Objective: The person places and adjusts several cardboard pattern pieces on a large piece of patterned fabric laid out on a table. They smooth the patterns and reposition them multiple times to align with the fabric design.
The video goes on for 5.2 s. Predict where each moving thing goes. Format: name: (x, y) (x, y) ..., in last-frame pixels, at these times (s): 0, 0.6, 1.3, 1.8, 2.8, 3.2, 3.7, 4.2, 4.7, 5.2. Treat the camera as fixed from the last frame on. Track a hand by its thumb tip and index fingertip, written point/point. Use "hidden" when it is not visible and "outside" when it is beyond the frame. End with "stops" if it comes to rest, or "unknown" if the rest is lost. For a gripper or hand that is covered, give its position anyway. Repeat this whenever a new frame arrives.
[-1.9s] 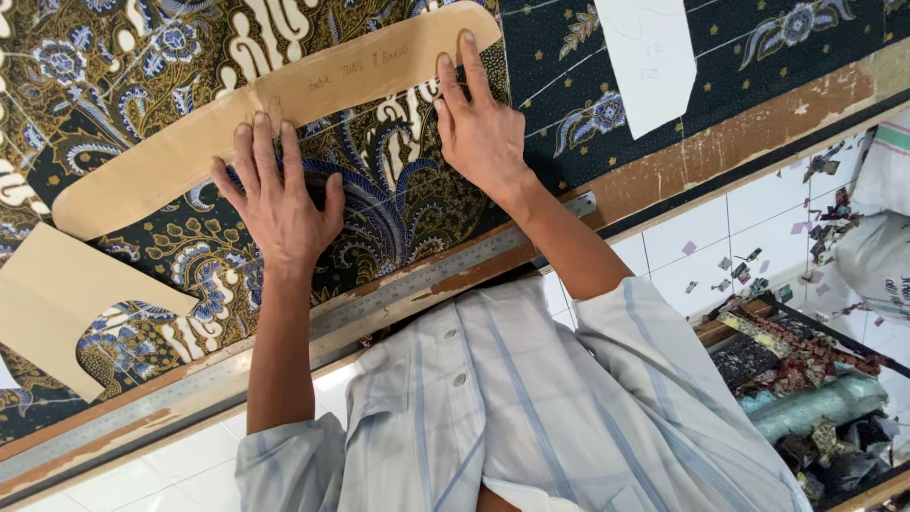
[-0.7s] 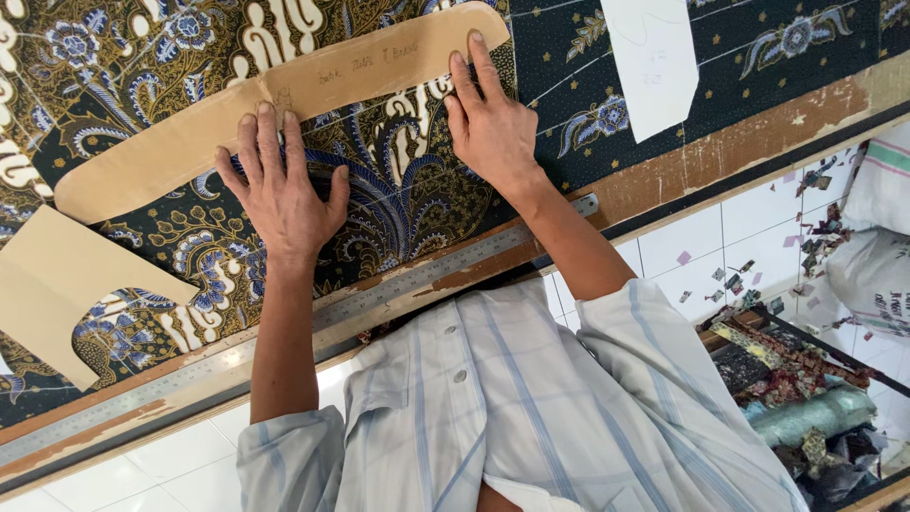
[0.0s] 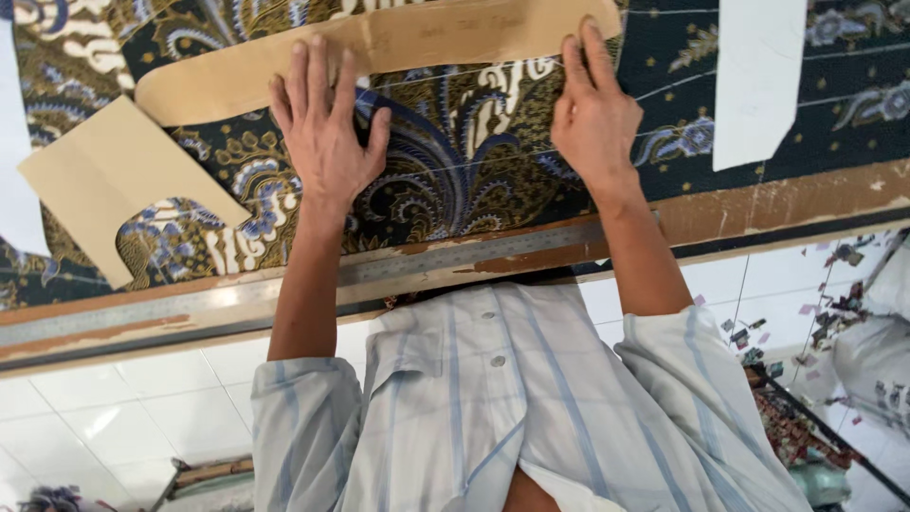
long curved brown cardboard pattern strip: (373, 43) (367, 44) (344, 56) (325, 56) (345, 48) (344, 45) (335, 41) (325, 39) (321, 33) (329, 37)
white tailor's chalk: hidden hidden outside (335, 16) (450, 0) outside outside outside outside (589, 6)
left hand: (384, 111)/(344, 52) (388, 106)/(350, 50) (408, 90)/(377, 50) (403, 74)/(373, 42) (452, 75)/(453, 22) (477, 63)/(486, 11) (487, 62)/(525, 4) (479, 44)/outside (468, 32)/outside (470, 22)/(485, 5)
right hand: (574, 85)/(572, 44) (574, 80)/(575, 42) outside (340, 11)/(339, 7) outside outside outside outside (594, 7)/(591, 7) (597, 9)/outside

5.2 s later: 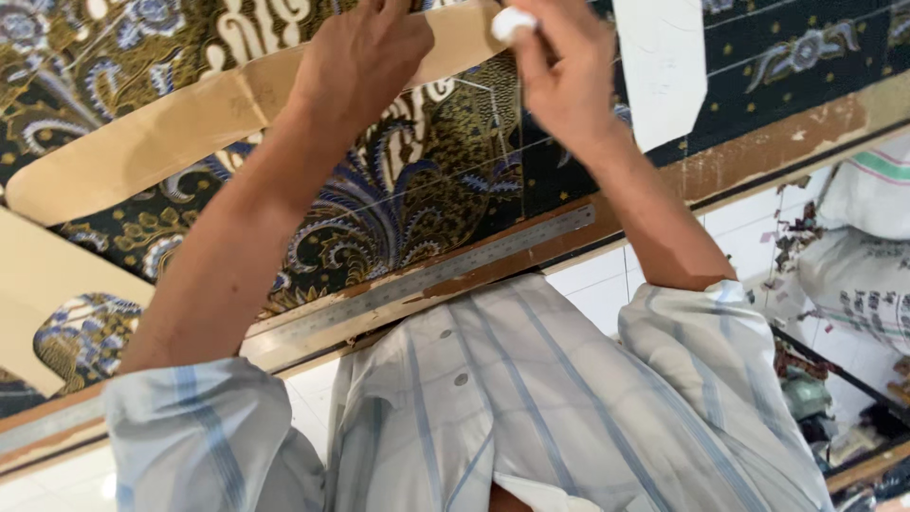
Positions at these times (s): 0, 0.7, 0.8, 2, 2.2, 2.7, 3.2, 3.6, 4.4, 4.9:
long curved brown cardboard pattern strip: (245, 100) (275, 126) (272, 130) (244, 123) (243, 109) (248, 90) (252, 80) (240, 92) (227, 100) (226, 101)
white tailor's chalk: (512, 23) (324, 130) (329, 128) (389, 99) (412, 89) (466, 62) (525, 13) (530, 126) (252, 47) (255, 51)
left hand: (393, 52)/(404, 32) (321, 59)/(304, 76) (330, 64)/(308, 78) (311, 101)/(338, 79) (346, 108)/(350, 65) (396, 147)/(381, 58) (396, 140)/(387, 46) (338, 153)/(310, 98) (284, 152)/(243, 105) (280, 154)/(246, 107)
right hand: (521, 24)/(514, 12) (350, 127)/(329, 120) (316, 138)/(298, 131) (404, 89)/(385, 81) (427, 78)/(408, 71) (480, 50)/(469, 46) outside (529, 125)/(525, 108) (244, 39)/(259, 38) (241, 19)/(270, 38)

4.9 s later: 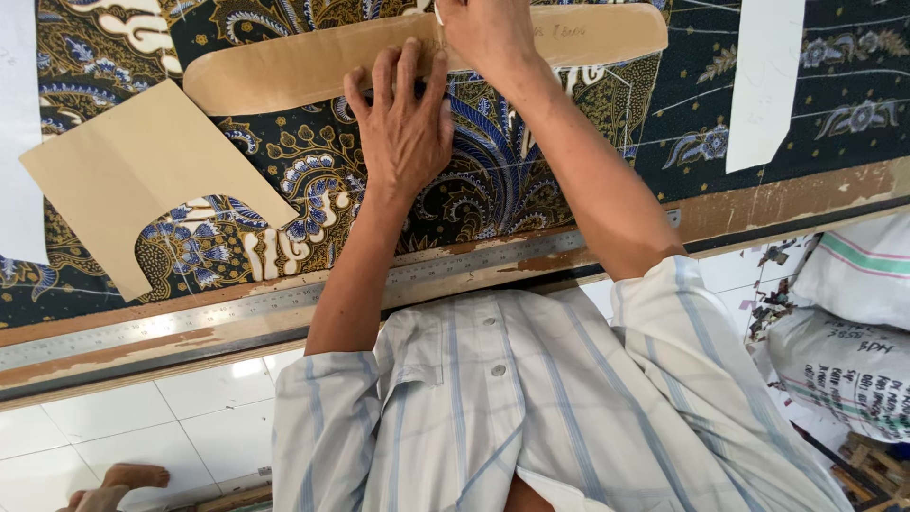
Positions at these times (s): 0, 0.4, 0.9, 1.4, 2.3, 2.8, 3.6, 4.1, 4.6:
long curved brown cardboard pattern strip: (427, 43) (428, 43) (439, 43) (442, 41) (451, 34) (473, 36) (440, 24) (466, 55) (325, 103)
white tailor's chalk: (439, 14) (451, 37) (465, 68) (472, 67) (686, 39) (753, 20) (676, 87) (627, 129) (566, 156)
left hand: (441, 104)/(437, 53) (435, 105)/(437, 56) (430, 102)/(430, 49) (428, 101)/(432, 51) (425, 76)/(416, 29) (426, 73)/outside (408, 74)/outside (464, 84)/(432, 7) (445, 86)/(419, 19)

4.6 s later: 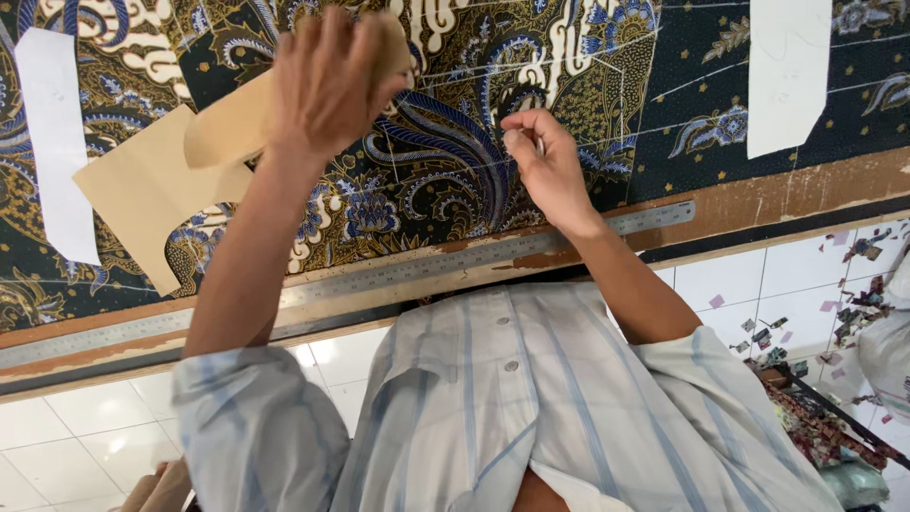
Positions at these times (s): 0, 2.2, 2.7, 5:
long curved brown cardboard pattern strip: (277, 102) (270, 86) (253, 109) (415, 24)
white tailor's chalk: (539, 144) hidden (433, 53) hidden
left hand: (396, 77)/(358, 12) (370, 86)/(369, 36) (362, 105)/(348, 49) (375, 65)/(388, 16)

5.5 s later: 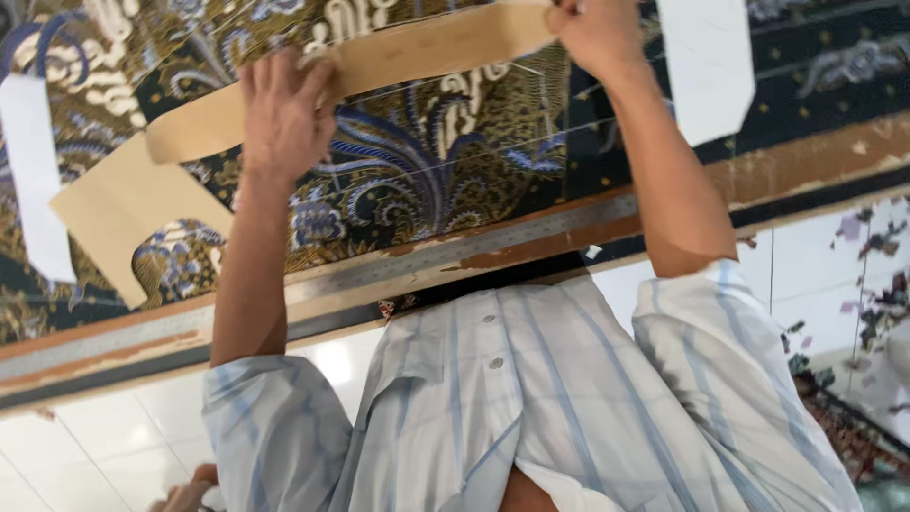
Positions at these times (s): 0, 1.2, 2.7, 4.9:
long curved brown cardboard pattern strip: (348, 67) (356, 60) (419, 30) outside
left hand: (319, 108)/(322, 72) (296, 93)/(280, 67) (237, 46)/(237, 47) (402, 86)/(355, 40)
right hand: (555, 11)/(566, 18) (573, 1)/(578, 9) unknown

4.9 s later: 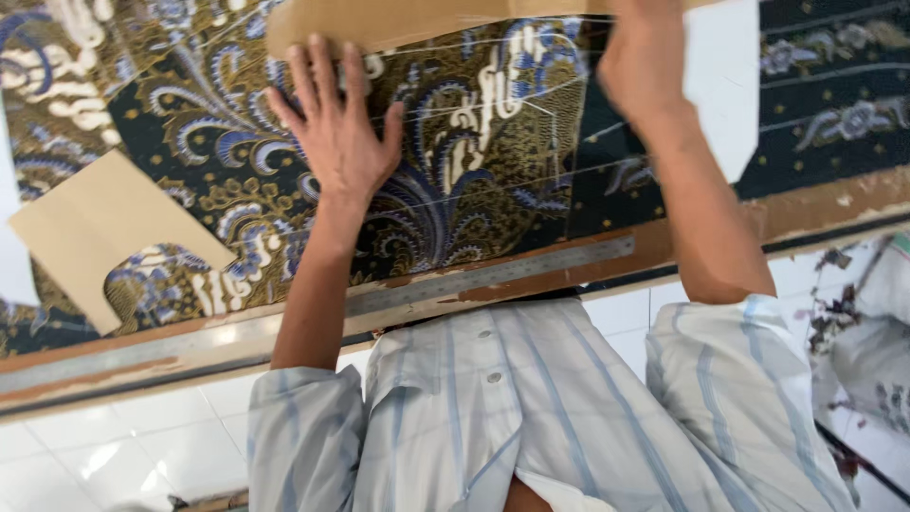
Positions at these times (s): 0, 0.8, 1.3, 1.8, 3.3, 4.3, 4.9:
long curved brown cardboard pattern strip: (491, 9) (465, 31) (468, 34) (482, 33) outside stops
blue measuring tape: hidden hidden hidden hidden hidden outside (315, 498)
left hand: (395, 102)/(344, 49) (320, 103)/(288, 52) (309, 96)/(285, 57) (275, 45)/(258, 70) (361, 214)/(345, 186) (357, 256)/(291, 250) outside

